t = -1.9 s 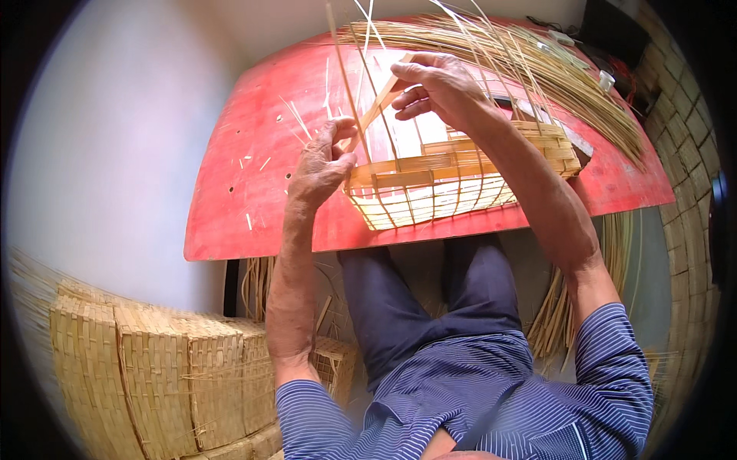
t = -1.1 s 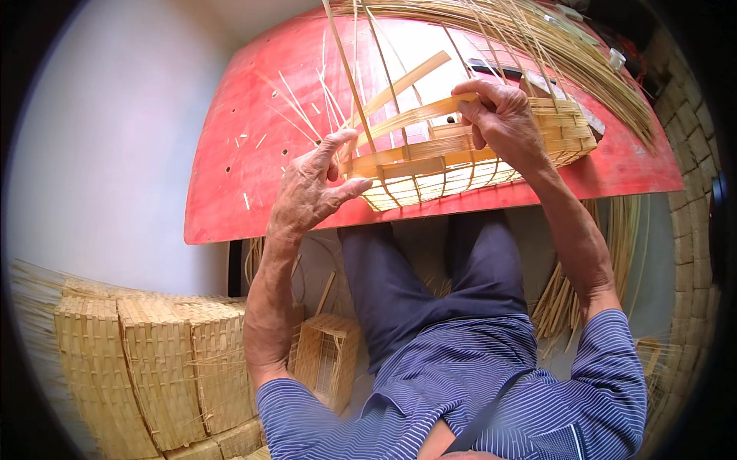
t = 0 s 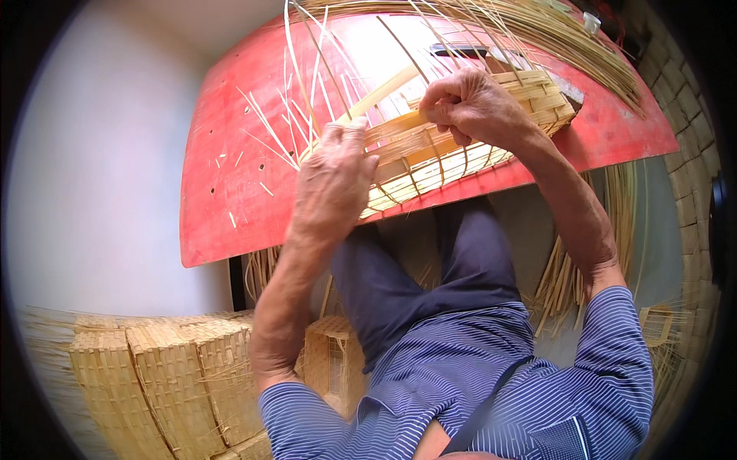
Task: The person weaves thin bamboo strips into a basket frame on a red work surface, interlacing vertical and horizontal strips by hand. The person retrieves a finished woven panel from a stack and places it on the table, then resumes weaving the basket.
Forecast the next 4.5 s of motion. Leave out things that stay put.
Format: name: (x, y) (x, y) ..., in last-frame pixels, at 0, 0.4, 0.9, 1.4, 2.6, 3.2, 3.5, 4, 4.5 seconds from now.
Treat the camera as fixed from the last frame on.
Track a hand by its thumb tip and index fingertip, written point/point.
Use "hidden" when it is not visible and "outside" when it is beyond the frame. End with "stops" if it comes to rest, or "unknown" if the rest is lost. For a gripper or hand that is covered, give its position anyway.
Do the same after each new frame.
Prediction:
partly woven bamboo basket: (440, 149) (444, 146) (446, 146) (440, 150) (434, 158) (437, 154) (442, 148) (436, 148) (420, 153)
left hand: (372, 152)/(362, 117) (379, 130)/(367, 129) (371, 123)/(361, 135) (364, 116)/(357, 135) (378, 114)/(364, 118) (399, 136)/(371, 118) (414, 174)/(378, 124) (410, 166)/(374, 120) (269, 121)/(271, 106)
right hand: (432, 112)/(429, 118) (408, 67)/(411, 83) (385, 77)/(379, 85) (404, 70)/(394, 73) (399, 87)/(398, 80) (420, 96)/(429, 91) (423, 94)/(431, 98) (432, 84)/(439, 88) (434, 71)/(449, 70)

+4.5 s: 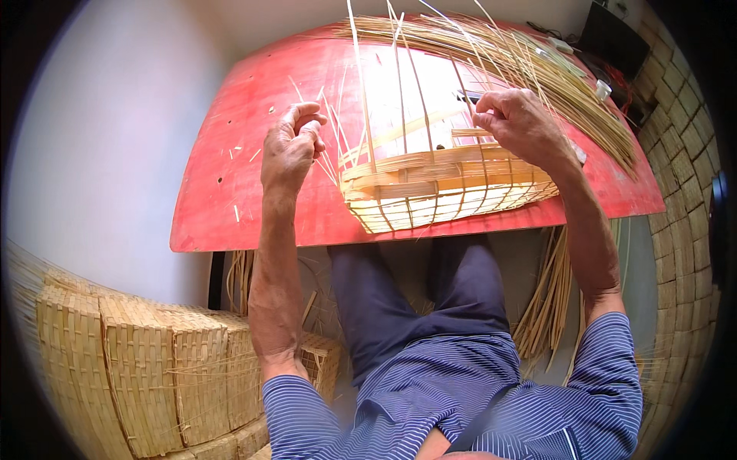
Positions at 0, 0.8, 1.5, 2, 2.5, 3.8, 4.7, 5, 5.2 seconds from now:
partly woven bamboo basket: (449, 184) (457, 184) (454, 186) (446, 190) (455, 190) (453, 192) (464, 183) stops
left hand: (316, 122)/(319, 110) (353, 157)/(336, 143) (351, 163)/(333, 134) (357, 153)/(351, 120) (364, 142)/(375, 130) (378, 141)/(364, 138) (394, 203)/(370, 145) (422, 163)/(413, 129) (425, 160)/(424, 131)
right hand: (477, 117)/(487, 118) (465, 131)/(493, 139) (464, 139)/(489, 143) (412, 99)/(436, 108) (355, 82)/(369, 95) (394, 93)/(398, 104) (462, 131)/(462, 133) (431, 107)/(450, 113) (429, 114)/(441, 119)

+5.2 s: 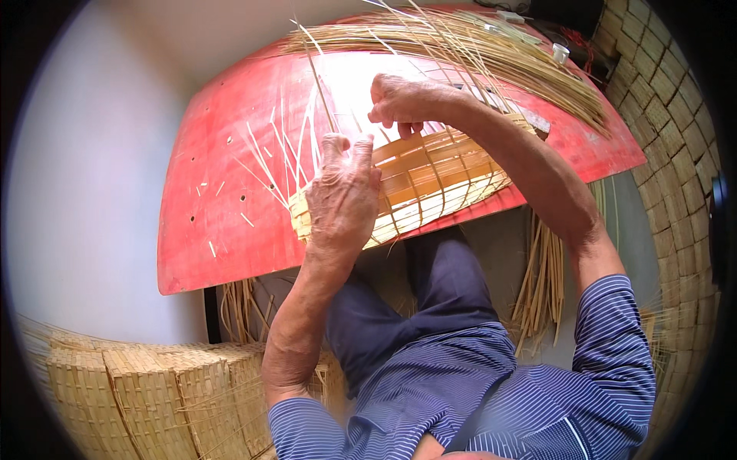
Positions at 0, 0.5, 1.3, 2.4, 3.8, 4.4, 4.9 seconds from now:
partly woven bamboo basket: (419, 182) (420, 180) (412, 185) (413, 200) (347, 193) (357, 196) (368, 197)
left hand: (373, 168)/(367, 138) (383, 149)/(371, 158) (387, 149)/(380, 148) (302, 209)/(290, 194) (302, 248)/(293, 246) (304, 237)/(296, 232) (304, 242)/(296, 234)
right hand: (373, 119)/(387, 121) (384, 101)/(383, 104) (422, 129)/(421, 133) (476, 167)/(454, 143) (390, 195)/(392, 180) (390, 193)/(389, 179) (397, 191)/(401, 189)

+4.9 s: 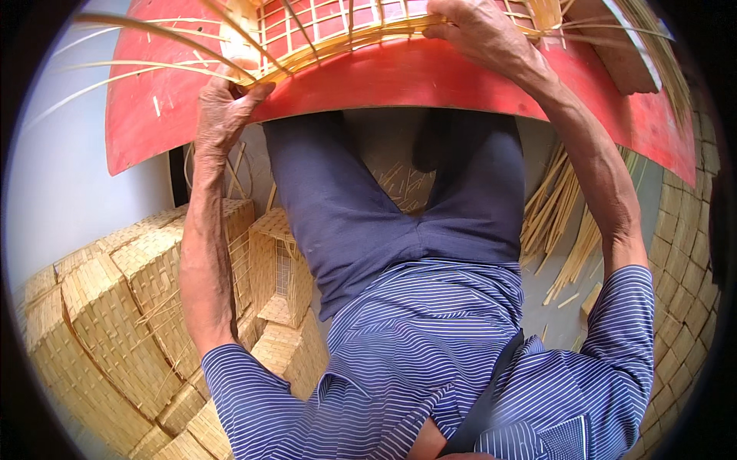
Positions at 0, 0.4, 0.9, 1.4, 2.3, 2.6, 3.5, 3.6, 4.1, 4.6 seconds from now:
partly woven bamboo basket: (386, 23) (381, 26) (378, 22) (379, 29) outside outside outside (420, 0) outside (473, 0)
left hand: (271, 82)/(261, 71) (278, 71)/(263, 63) (269, 70)/(255, 47) (267, 62)/(255, 38) (271, 42)/(269, 24) outside outside outside outside outside
right hand: (436, 26)/(443, 26) (444, 21)/(447, 26) (445, 20)/(452, 25) (442, 18)/(448, 21) outside outside outside outside outside outside

